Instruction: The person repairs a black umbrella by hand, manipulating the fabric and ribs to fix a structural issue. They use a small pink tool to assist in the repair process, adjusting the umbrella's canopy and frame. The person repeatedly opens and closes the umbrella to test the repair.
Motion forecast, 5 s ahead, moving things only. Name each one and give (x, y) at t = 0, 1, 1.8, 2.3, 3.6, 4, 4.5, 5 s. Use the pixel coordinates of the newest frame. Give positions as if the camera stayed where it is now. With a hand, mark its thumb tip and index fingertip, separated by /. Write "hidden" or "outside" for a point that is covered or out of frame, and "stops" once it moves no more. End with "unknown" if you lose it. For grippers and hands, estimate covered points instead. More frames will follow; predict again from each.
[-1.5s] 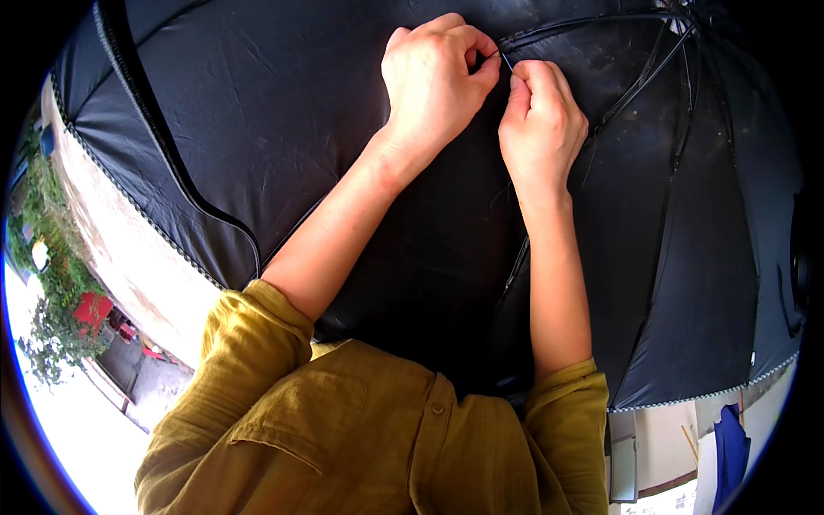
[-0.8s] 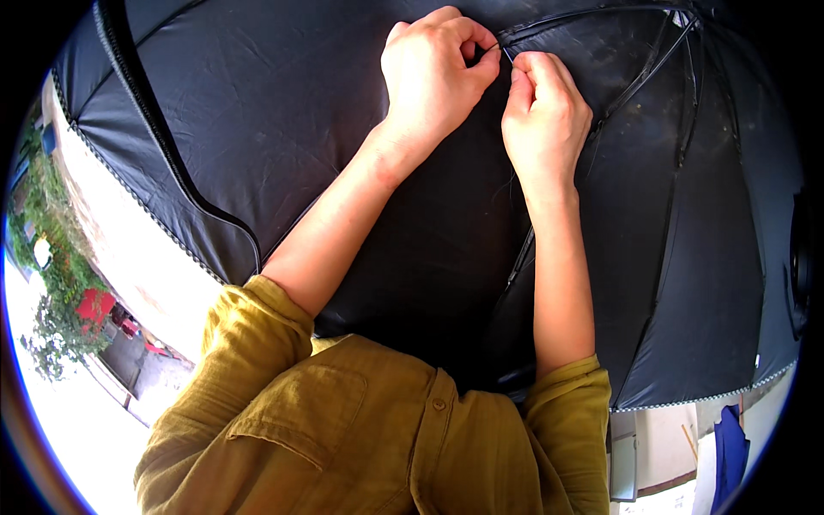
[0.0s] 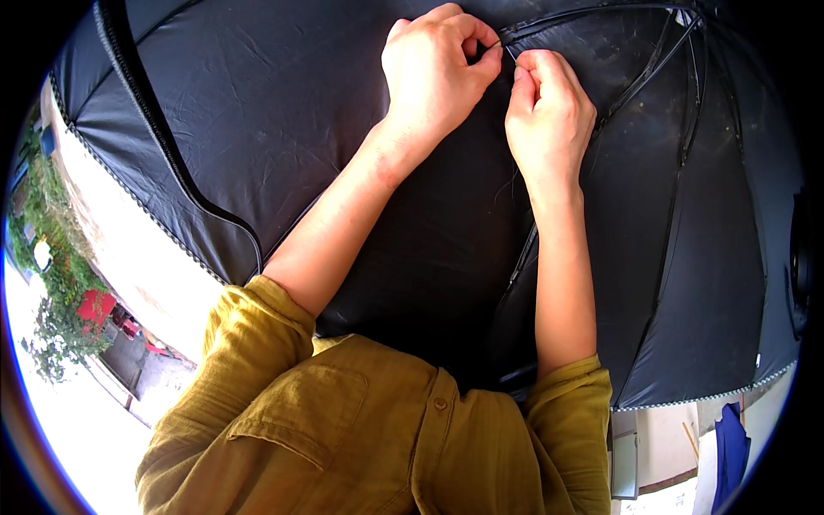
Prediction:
sewing needle with dark thread: (511, 54) (507, 44) (501, 53) (503, 51) (504, 50) (505, 50) (472, 38) (467, 63)
black umbrella: (475, 180) (472, 177) (467, 186) (468, 189) (462, 187) (463, 191) (464, 196) (459, 202)
left hand: (495, 46)/(484, 47) (484, 33)/(477, 32) (477, 45)/(469, 41) (483, 57)/(473, 41) (483, 40)/(487, 34) (484, 31)/(479, 22) (447, 20)/(443, 12) (447, 56)/(439, 55)
right hand: (523, 66)/(524, 62) (519, 55)/(522, 53) (512, 72)/(516, 68) (519, 71)/(514, 61) (526, 62)/(533, 60) (521, 58)/(529, 48) (520, 65)/(524, 51) (486, 78)/(492, 63)

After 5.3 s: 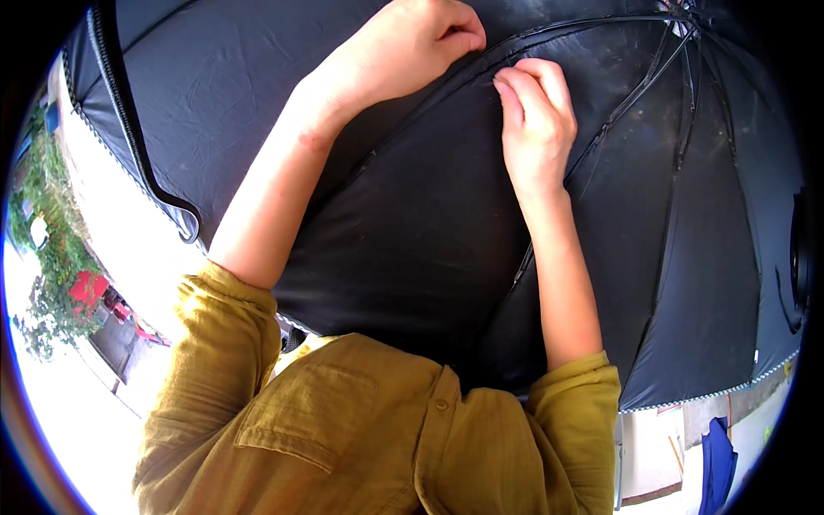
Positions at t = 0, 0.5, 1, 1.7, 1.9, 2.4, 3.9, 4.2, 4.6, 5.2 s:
sewing needle with dark thread: (493, 82) (586, 95) (559, 107) (542, 107) (531, 116) (598, 187) (519, 79) (516, 77) (514, 78) (510, 80)
black umbrella: (470, 182) (474, 182) (479, 182) (479, 182) (478, 179) (476, 179) (479, 187) (479, 187) (477, 189) (477, 197)
left hand: (477, 37)/(478, 33) (510, 74)/(521, 62) (527, 102)/(534, 97) (521, 93)/(533, 86) (490, 64)/(512, 48) (489, 65)/(503, 45) (495, 67)/(492, 66) (494, 66)/(491, 65) (493, 68)/(489, 66) (493, 77)/(484, 73)
right hand: (500, 81)/(505, 76) (586, 99)/(588, 91) (570, 115)/(574, 110) (545, 112)/(553, 109) (536, 119)/(542, 110) (596, 187)/(604, 191) (527, 88)/(532, 83) (526, 85)/(529, 81) (523, 84)/(524, 78) (519, 85)/(519, 81)

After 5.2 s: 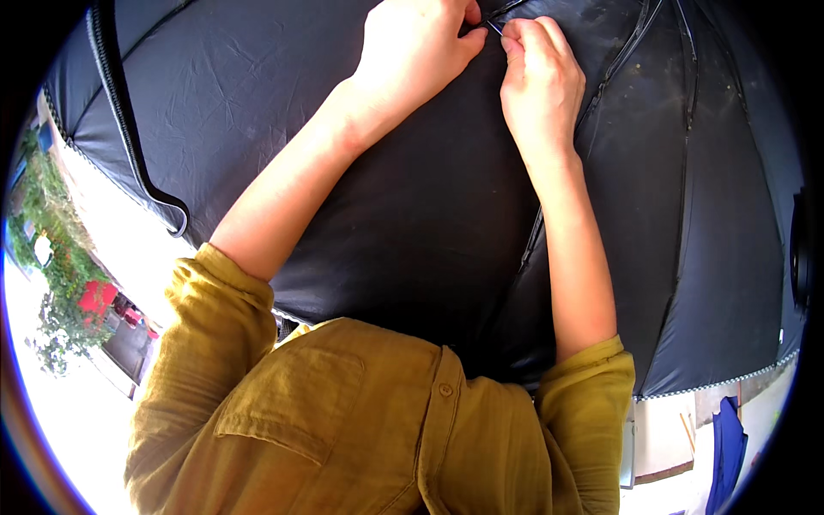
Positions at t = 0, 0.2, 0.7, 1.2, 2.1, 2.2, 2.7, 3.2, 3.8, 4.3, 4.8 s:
sewing needle with dark thread: (496, 28) (492, 28) (496, 36) (489, 32) (490, 33) (489, 34) (495, 37) (488, 36) stops
right hand: (507, 33)/(507, 28) (505, 40)/(510, 39) (508, 41)/(511, 37) (503, 41)/(505, 39) (507, 51)/(502, 33) (507, 51)/(500, 34) (503, 47)/(507, 41) (504, 48)/(502, 35) (505, 52)/(501, 36) (486, 33)/(486, 23) (502, 54)/(499, 35)

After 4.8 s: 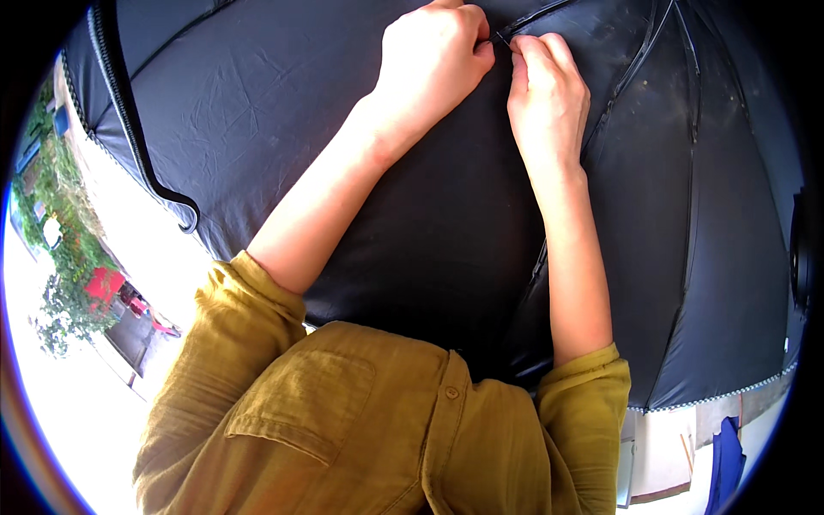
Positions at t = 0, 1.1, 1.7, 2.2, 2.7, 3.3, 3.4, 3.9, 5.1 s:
sewing needle with dark thread: (503, 40) (527, 32) (518, 24) (487, 16) (493, 33) (568, 50) (586, 73) (688, 142) (497, 53)
black umbrella: (474, 170) (488, 161) (486, 160) (477, 167) (480, 164) (474, 167) (475, 166) (476, 169) (470, 178)
left hand: (482, 38)/(475, 34) (501, 20)/(505, 15) (501, 15)/(499, 9) (463, 7)/(454, 2) (488, 22)/(482, 18) (484, 16)/(494, 7) (486, 22)/(488, 9) (490, 51)/(482, 33) (479, 45)/(467, 42)
right hand: (520, 61)/(518, 42) (551, 41)/(551, 33) (531, 26)/(536, 20) (517, 33)/(516, 21) (507, 38)/(511, 25) (566, 62)/(557, 61) (599, 82)/(589, 68) (695, 163)/(680, 138) (511, 60)/(511, 52)

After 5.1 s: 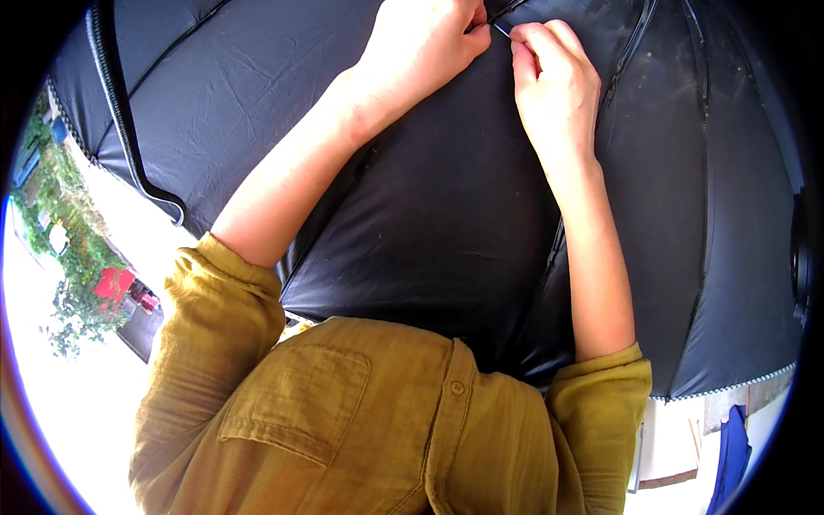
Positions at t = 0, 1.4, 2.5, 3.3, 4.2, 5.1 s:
sewing needle with dark thread: (502, 31) (497, 27) (509, 31) (519, 26) (493, 35) (494, 114)
left hand: (483, 23)/(471, 20) (478, 21)/(463, 19) (487, 23)/(495, 12) (501, 24)/(507, 15) (472, 31)/(474, 31) (455, 65)/(469, 37)
right hand: (517, 38)/(517, 30) (519, 34)/(521, 33) (524, 34)/(524, 28) (550, 29)/(553, 32) (505, 49)/(503, 26) (496, 104)/(499, 98)

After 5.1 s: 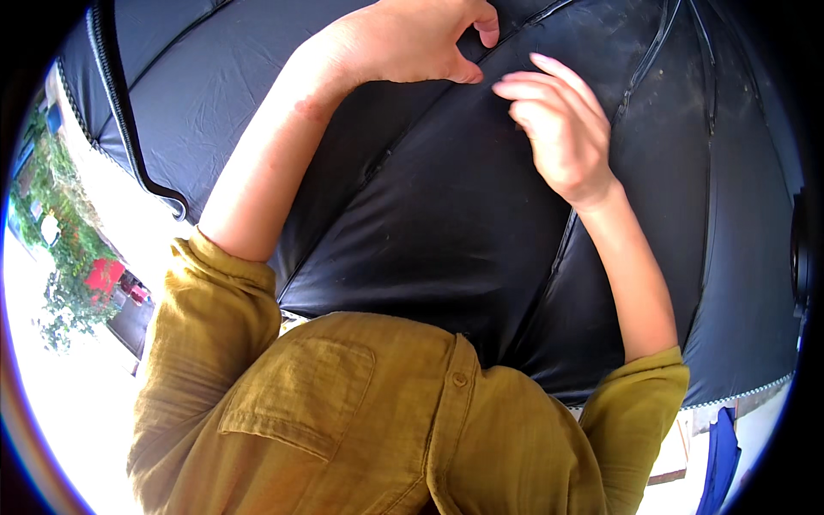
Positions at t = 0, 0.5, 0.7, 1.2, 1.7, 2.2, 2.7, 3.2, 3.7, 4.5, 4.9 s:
sewing needle with dark thread: (515, 124) (636, 136) (664, 149) (714, 166) (694, 146) (544, 61) (542, 58) (543, 55) (539, 54) (543, 51) (540, 47)
black umbrella: (487, 165) (510, 180) (512, 180) (514, 177) (510, 179) stops
left hand: (477, 68)/(493, 39) (516, 59)/(512, 38) (521, 50)/(512, 35) (527, 57)/(518, 47) (525, 57)/(518, 48) (523, 50)/(511, 45) (521, 47)/(511, 40) (520, 44)/(509, 38) stops
right hand: (517, 112)/(523, 107) (625, 150)/(632, 136) (652, 158)/(659, 152) (733, 183)/(727, 164) (691, 156)/(685, 140) (564, 72)/(572, 72) (561, 68)/(569, 69) (558, 64)/(565, 62) (558, 62)/(562, 60) (566, 55)/(571, 55) (564, 56)/(571, 54)

